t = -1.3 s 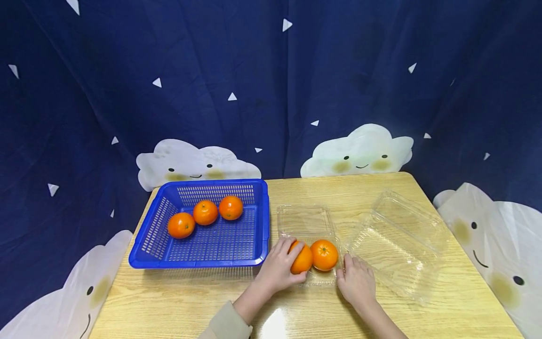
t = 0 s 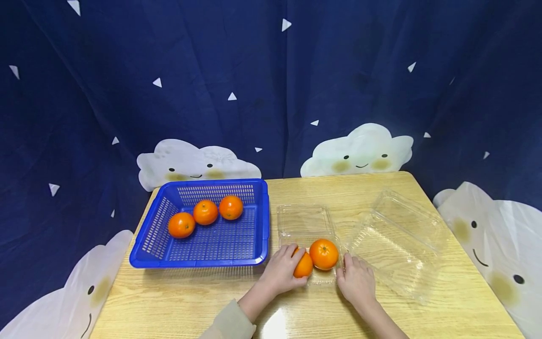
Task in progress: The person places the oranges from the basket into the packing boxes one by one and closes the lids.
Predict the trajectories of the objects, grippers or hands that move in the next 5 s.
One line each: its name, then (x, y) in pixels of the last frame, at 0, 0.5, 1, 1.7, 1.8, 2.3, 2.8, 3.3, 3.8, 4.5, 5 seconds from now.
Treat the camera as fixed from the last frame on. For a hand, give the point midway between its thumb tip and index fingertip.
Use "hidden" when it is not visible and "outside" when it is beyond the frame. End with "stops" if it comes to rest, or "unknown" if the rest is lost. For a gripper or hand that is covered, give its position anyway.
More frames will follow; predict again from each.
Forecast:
left hand: (308, 263) (309, 264) (310, 264) (304, 234) (302, 230) (296, 224) (290, 222) (286, 220) (287, 218) stops

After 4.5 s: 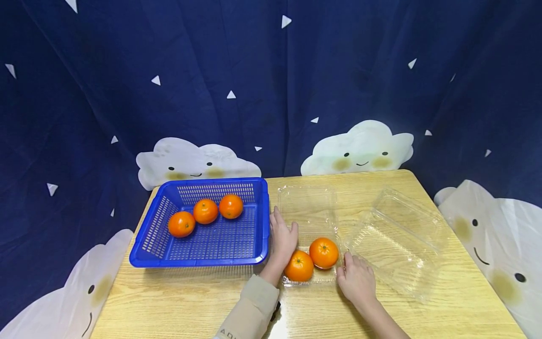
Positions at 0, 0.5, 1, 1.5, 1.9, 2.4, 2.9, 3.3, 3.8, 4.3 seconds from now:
small clear plastic clamshell box: (309, 239) (310, 239) (311, 240) (311, 241) (312, 244) (312, 248) (312, 251) (312, 254) stops
left hand: (286, 214) (287, 213) (288, 211) (288, 206) (291, 204) (293, 210) (295, 219) (298, 224) (299, 234) (301, 246)

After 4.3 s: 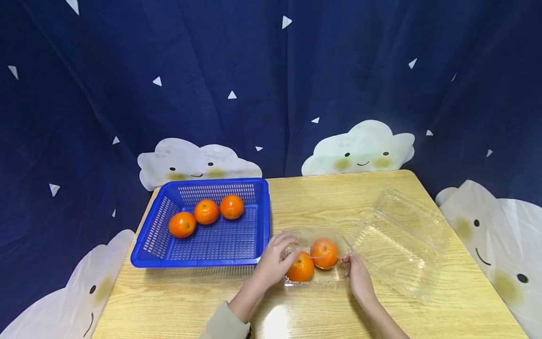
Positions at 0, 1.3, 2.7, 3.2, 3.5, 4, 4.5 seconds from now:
left hand: (302, 247) (302, 267) (286, 281) (287, 281) (287, 281) (285, 279) (289, 267)
right hand: (350, 257) (350, 263) (344, 280) (346, 280) (346, 281) (347, 279) (347, 270)

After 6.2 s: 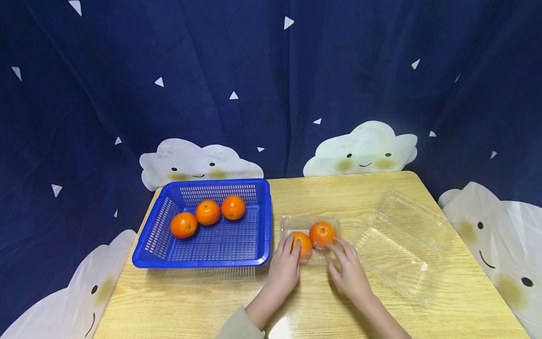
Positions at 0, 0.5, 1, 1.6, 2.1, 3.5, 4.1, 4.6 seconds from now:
orange: (300, 245) (300, 233) (301, 222) (301, 210) (301, 205) (300, 196) stops
orange: (323, 235) (322, 224) (321, 213) (320, 202) (319, 196) (319, 188) stops
small clear plastic clamshell box: (311, 239) (310, 228) (310, 216) (309, 205) (309, 200) (309, 192) stops
left hand: (299, 250) (299, 239) (301, 228) (302, 215) (303, 208) (302, 198) (302, 197) (323, 207)
right hand: (330, 253) (329, 241) (329, 228) (328, 214) (328, 207) (327, 197) (328, 198) (351, 200)

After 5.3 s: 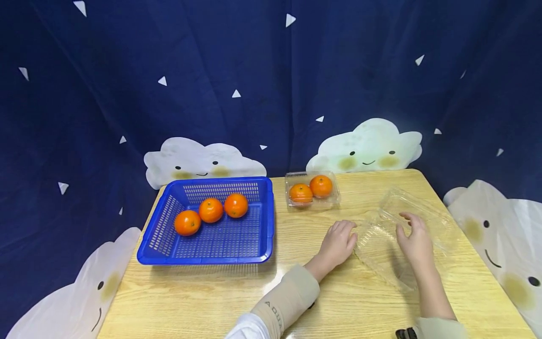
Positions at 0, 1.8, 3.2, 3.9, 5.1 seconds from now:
large clear plastic clamshell box: (405, 245) (406, 245) (401, 241) (395, 238) (379, 236)
left hand: (357, 229) (360, 235) (354, 237) (348, 244) (335, 252)
right hand: (402, 219) (446, 249) (447, 244) (436, 239) (417, 231)

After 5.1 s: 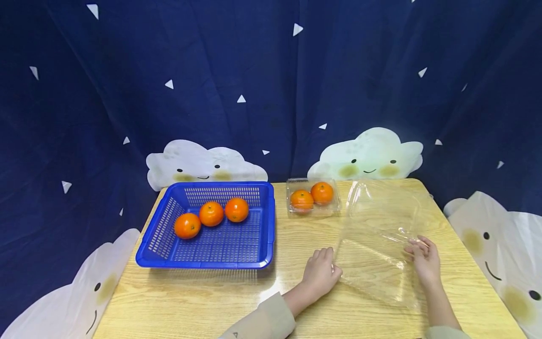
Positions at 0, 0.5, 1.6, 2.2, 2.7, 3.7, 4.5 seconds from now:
large clear plastic clamshell box: (379, 244) (369, 241) (350, 237) (340, 235) (331, 234) (323, 233) (323, 233)
left hand: (336, 259) (330, 267) (314, 268) (307, 267) (302, 266) (294, 265) (292, 264)
right hand: (418, 240) (406, 236) (383, 227) (370, 222) (362, 220) (354, 218) (357, 223)

